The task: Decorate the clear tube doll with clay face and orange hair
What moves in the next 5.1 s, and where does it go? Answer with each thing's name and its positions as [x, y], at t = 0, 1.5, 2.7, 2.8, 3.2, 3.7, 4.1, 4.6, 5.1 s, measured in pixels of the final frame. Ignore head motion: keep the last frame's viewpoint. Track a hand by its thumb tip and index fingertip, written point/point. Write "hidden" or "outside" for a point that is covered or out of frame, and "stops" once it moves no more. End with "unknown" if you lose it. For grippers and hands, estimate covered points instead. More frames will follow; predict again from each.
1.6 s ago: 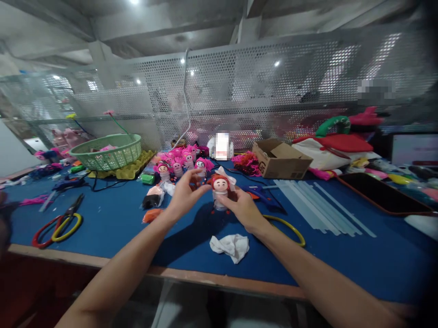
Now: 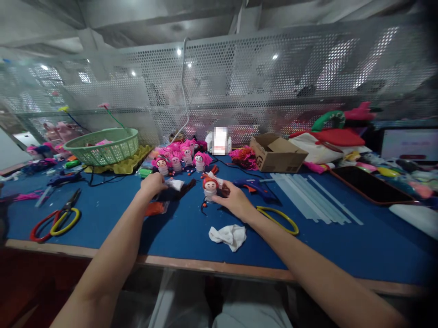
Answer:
bag of white clay: [175, 184] [211, 214] [189, 201] [181, 182] [167, 176] [169, 179] [171, 182] stops
left hand: [166, 188]/[164, 184] [208, 213]/[205, 219] [184, 192]/[183, 196] [176, 176]/[174, 181] [161, 176]/[161, 175] unknown
right hand: [213, 197]/[215, 182] [214, 214]/[217, 218] [210, 213]/[205, 207] [212, 208]/[207, 204] [218, 201]/[215, 203] [226, 187]/[225, 192] [222, 191]/[223, 180] [215, 189]/[214, 177] [214, 194]/[214, 182]

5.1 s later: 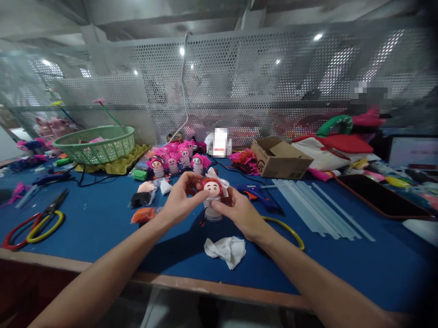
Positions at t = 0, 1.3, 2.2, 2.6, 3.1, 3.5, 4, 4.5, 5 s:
clear tube doll with orange hair: [213, 199] [210, 201] [214, 186] [212, 192] [210, 193] [207, 189] stops
bag of orange clay: [145, 215] [145, 215] [154, 216] [175, 198] [175, 194] [180, 199] [199, 207] [204, 213] [203, 220]
left hand: [211, 190]/[202, 180] [215, 193]/[205, 176] [153, 221]/[160, 217] [186, 206]/[189, 194] [185, 195]/[184, 186] [190, 205]/[189, 193] [204, 214]/[203, 203] [208, 221]/[206, 214] [212, 229]/[209, 221]
right hand: [211, 203]/[211, 189] [208, 205]/[209, 191] [213, 191]/[215, 177] [209, 196]/[207, 176] [207, 197]/[208, 184] [205, 194]/[207, 180] [212, 207]/[216, 209] [214, 216]/[209, 214] [214, 219]/[208, 222]

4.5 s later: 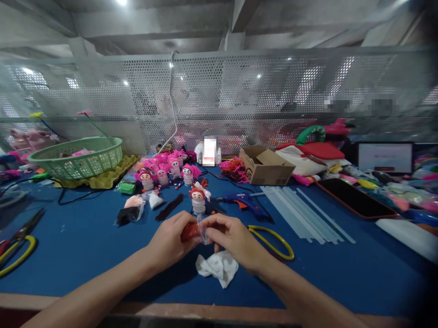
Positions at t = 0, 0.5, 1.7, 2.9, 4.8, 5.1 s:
bag of orange clay: [194, 231] [195, 237] [194, 237] [195, 235] hidden [141, 227]
left hand: [199, 237]/[197, 228] [204, 245]/[201, 236] [202, 245]/[200, 236] [200, 242]/[198, 230] [156, 229]/[164, 214] [201, 231]/[202, 220]
right hand: [205, 231]/[199, 229] [205, 234]/[199, 238] [204, 232]/[199, 236] [202, 230]/[200, 234] [200, 229]/[204, 227] [199, 221]/[202, 224]

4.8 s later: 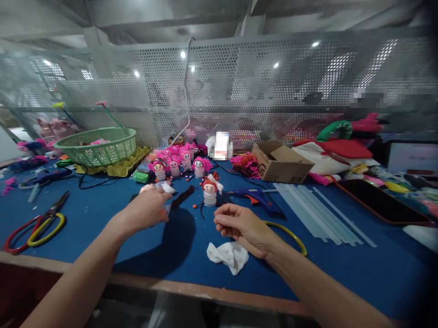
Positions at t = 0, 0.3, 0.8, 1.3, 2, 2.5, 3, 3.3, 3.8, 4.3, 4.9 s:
left hand: [170, 215]/[178, 202] [214, 219]/[215, 210] [220, 223]/[214, 220] [215, 214]/[217, 214] [216, 213]/[218, 213] [216, 214]/[217, 215] [216, 213]/[216, 215] [216, 214]/[217, 215] [216, 216]/[217, 216] [215, 214]/[216, 215] [212, 209]/[211, 210]
right hand: [215, 217]/[217, 216] [213, 210]/[216, 214] [212, 216]/[217, 226] [219, 208]/[219, 217] [217, 210]/[219, 216] [217, 212]/[220, 219] [217, 211]/[220, 218] [217, 211]/[219, 219] [216, 213]/[220, 219] [218, 211]/[223, 219] [220, 208]/[224, 216]

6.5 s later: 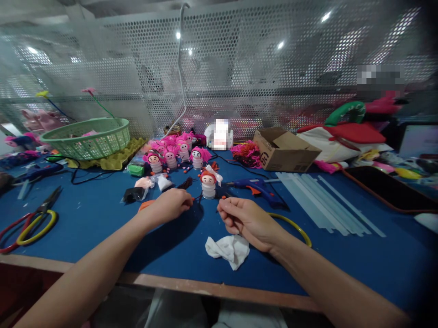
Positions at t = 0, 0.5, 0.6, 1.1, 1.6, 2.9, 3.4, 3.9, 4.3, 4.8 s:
clear tube doll with orange hair: [209, 184] [209, 184] [209, 184] [209, 185] [210, 183] [225, 203] [219, 194] stops
left hand: [186, 207]/[191, 208] [187, 206]/[190, 208] [190, 205]/[191, 206] [209, 197]/[207, 181] [214, 193]/[211, 180] [233, 207]/[232, 205] [230, 203]/[223, 197] stops
right hand: [218, 200]/[222, 212] [219, 201]/[219, 209] [219, 199]/[221, 209] [217, 206]/[218, 207] [218, 205]/[218, 204] [240, 182]/[236, 185] [235, 186]/[232, 189] [234, 187]/[232, 190] [232, 188]/[230, 190] [230, 192]/[229, 189]

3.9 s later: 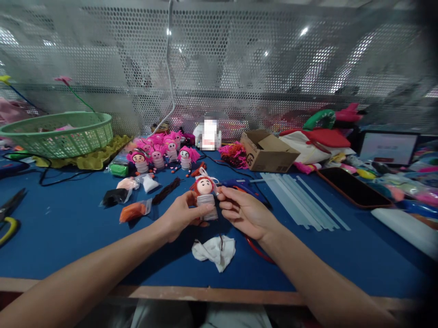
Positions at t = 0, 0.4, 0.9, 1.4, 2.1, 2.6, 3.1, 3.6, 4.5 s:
clear tube doll with orange hair: [206, 198] [206, 198] [206, 198] [207, 199] [211, 207] [211, 208] [212, 207] [213, 205] [204, 192]
left hand: [218, 206]/[211, 198] [218, 206]/[211, 198] [217, 206]/[211, 198] [217, 208]/[212, 200] [220, 214]/[218, 208] [220, 215]/[218, 208] [221, 215]/[218, 208] [221, 217]/[219, 205] [212, 204]/[211, 188]
right hand: [221, 188]/[219, 192] [219, 190]/[217, 192] [217, 193]/[216, 191] [219, 190]/[217, 190] [218, 197]/[212, 194] [218, 197]/[212, 193] [218, 196]/[216, 194] [219, 195]/[219, 197] [216, 203]/[205, 187]

